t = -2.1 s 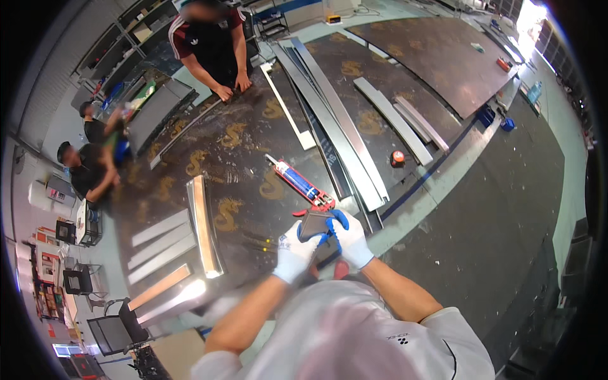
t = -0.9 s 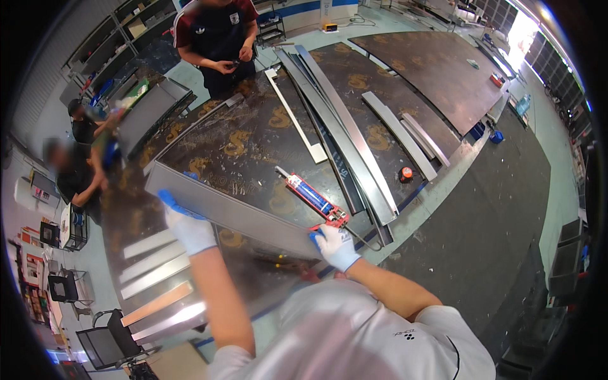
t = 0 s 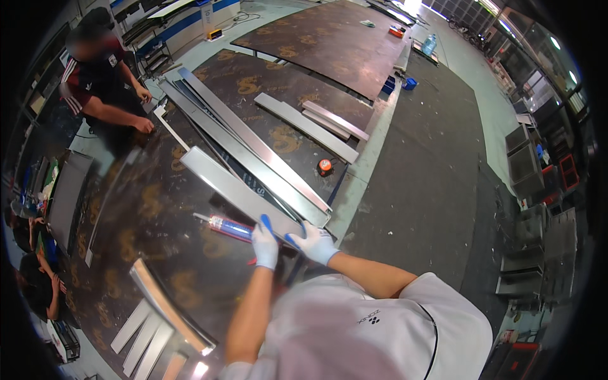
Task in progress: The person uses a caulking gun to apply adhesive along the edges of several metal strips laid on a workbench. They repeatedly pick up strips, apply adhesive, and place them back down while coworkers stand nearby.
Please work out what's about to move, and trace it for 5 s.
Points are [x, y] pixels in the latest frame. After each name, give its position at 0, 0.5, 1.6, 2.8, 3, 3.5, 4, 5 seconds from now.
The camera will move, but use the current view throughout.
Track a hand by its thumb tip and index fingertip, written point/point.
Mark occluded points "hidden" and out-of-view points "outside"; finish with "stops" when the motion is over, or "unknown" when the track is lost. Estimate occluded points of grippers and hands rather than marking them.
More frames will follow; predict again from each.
flat silver metal strip: [242, 195] [299, 124] stops
shiny metal channel strip: [130, 326] [130, 326] [130, 326] [130, 326] [130, 326] [133, 328] [131, 326] [154, 334]
left hand: [266, 217]/[259, 218] [258, 301]/[256, 300] [208, 335]/[194, 343] [208, 321]/[190, 332] [209, 326]/[188, 333] [136, 304]/[138, 322] [141, 311]/[140, 327] [179, 341]/[181, 330]
right hand: [290, 237]/[303, 230] [329, 156]/[340, 145] [289, 253]/[294, 259] [292, 236]/[297, 239] [291, 239]/[301, 234] [316, 266]/[320, 268] [294, 282]/[297, 283] [186, 341]/[183, 326]

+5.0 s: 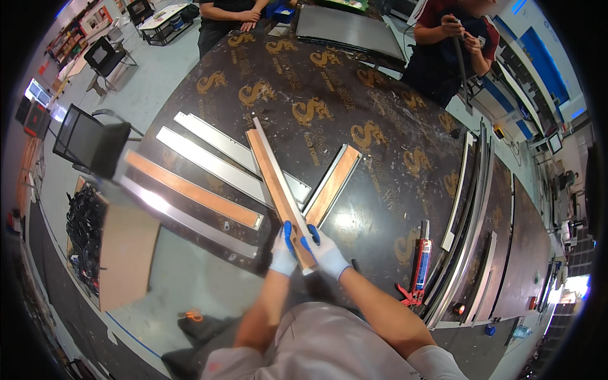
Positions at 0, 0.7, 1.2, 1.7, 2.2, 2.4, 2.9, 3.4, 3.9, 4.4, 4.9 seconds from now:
red caulking gun with blue cartridge: [421, 269] [421, 269] [421, 269] [421, 269] [421, 269] [421, 269] [421, 269] [421, 269] [421, 269] [421, 269] [409, 258]
shiny metal channel strip: [282, 185] [381, 219] [390, 226] stops
gray metal cover strip: [276, 198] [295, 191] [368, 224] [389, 262] [398, 263] [387, 205] [376, 198] [359, 215] [356, 213] [363, 197] [363, 197]
light wooden slat: [276, 195] [292, 188] [361, 221] [398, 267] [386, 255] [385, 207] [408, 227] [434, 135] [426, 172] [374, 225] [359, 231]
left hand: [287, 223]/[297, 220] [290, 231]/[296, 226] [332, 276]/[335, 269] [326, 329]/[331, 317] [348, 329]/[347, 313] [374, 274]/[369, 258] [371, 260]/[358, 244] [330, 275]/[329, 264] [327, 252]/[323, 247] [369, 248]/[354, 231] [363, 261]/[348, 243]
right hand: [302, 240]/[311, 228] [378, 275]/[374, 266] [409, 241]/[411, 232] [463, 209]/[465, 202] [467, 212]/[461, 219] [379, 262]/[371, 260] [397, 270]/[386, 270] [434, 149]/[428, 150] [426, 209]/[414, 206] [369, 283]/[359, 278] [381, 285]/[383, 290]

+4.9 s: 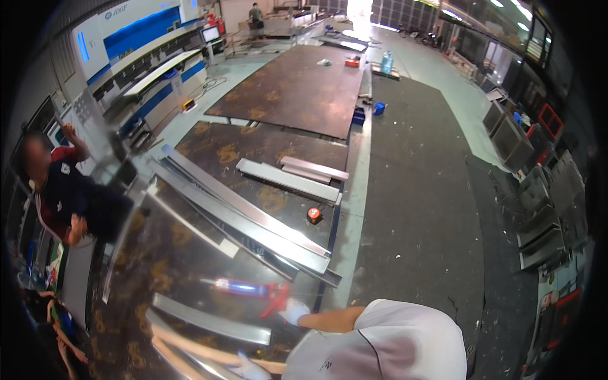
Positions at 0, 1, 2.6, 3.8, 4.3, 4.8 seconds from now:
red caulking gun with blue cartridge: [249, 289] [234, 280] [160, 287] [255, 310] [277, 317] [230, 301]
light wooden slat: [211, 352] [204, 369] [209, 355] [231, 366] [232, 370] [225, 372]
left hand: [238, 351]/[225, 358] [232, 367]/[221, 375] [236, 358]/[228, 364] [245, 360]/[239, 364] [246, 364]/[240, 367] [243, 368]/[235, 372]
right hand: [279, 314]/[288, 306] [265, 303]/[274, 297] [169, 290]/[177, 291] [283, 300]/[287, 298] [307, 301]/[309, 297] [253, 295]/[261, 290]

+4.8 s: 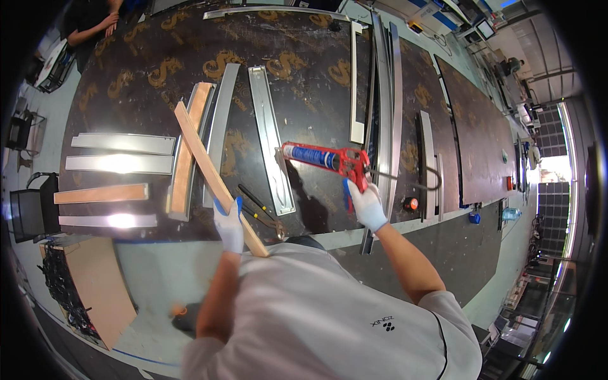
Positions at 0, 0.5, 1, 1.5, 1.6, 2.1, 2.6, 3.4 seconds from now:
red caulking gun with blue cartridge: [321, 159] [298, 87] [288, 69] [315, 97] [327, 113] [374, 152] [375, 158] [368, 161]
light wooden slat: [216, 181] [198, 181] [193, 180] [208, 158] [215, 150] [257, 135] [262, 140] [267, 140]
left hand: [236, 201]/[222, 192] [223, 204]/[207, 195] [216, 204]/[203, 195] [224, 180]/[202, 170] [231, 175]/[219, 159] [274, 155]/[245, 145] [277, 161]/[251, 148] [269, 154]/[263, 145]
right hand: [347, 185]/[351, 189] [315, 102]/[318, 115] [302, 82]/[306, 89] [335, 118]/[320, 124] [353, 144]/[335, 138] [398, 196]/[384, 188] [400, 202]/[388, 195] [396, 204]/[382, 200]

